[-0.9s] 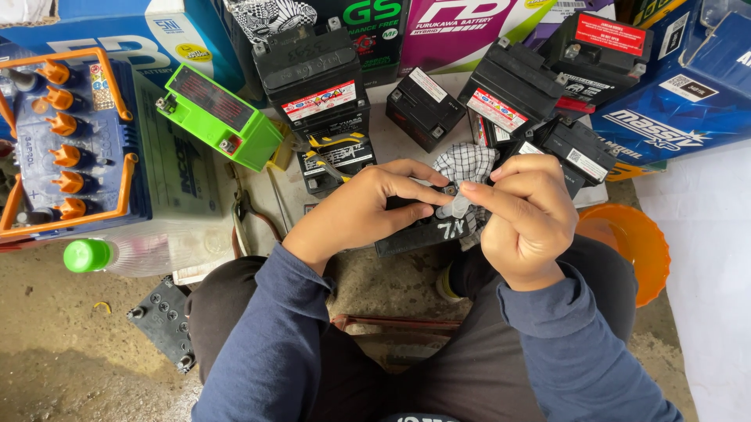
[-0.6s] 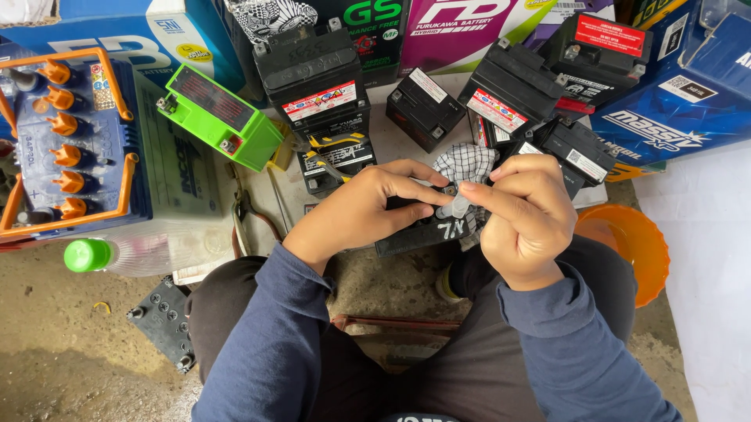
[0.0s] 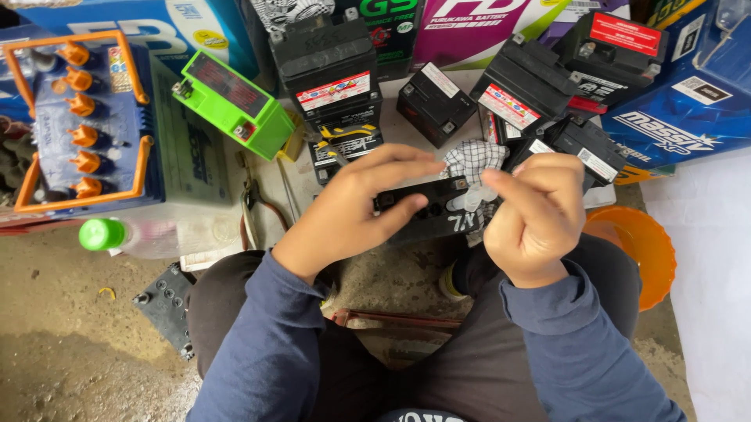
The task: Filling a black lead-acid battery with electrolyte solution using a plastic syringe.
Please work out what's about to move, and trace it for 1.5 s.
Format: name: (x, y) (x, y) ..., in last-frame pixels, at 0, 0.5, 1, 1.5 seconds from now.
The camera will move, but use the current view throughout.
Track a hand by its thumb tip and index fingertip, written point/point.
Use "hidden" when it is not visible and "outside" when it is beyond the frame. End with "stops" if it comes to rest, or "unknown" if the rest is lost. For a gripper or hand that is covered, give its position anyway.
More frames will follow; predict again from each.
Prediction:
left hand: (420, 199)/(442, 168) (150, 214)/(17, 196) (127, 228)/outside (123, 208)/outside
right hand: (524, 170)/(487, 168) (532, 197)/(524, 161) (530, 196)/(526, 153) (511, 180)/(478, 197)

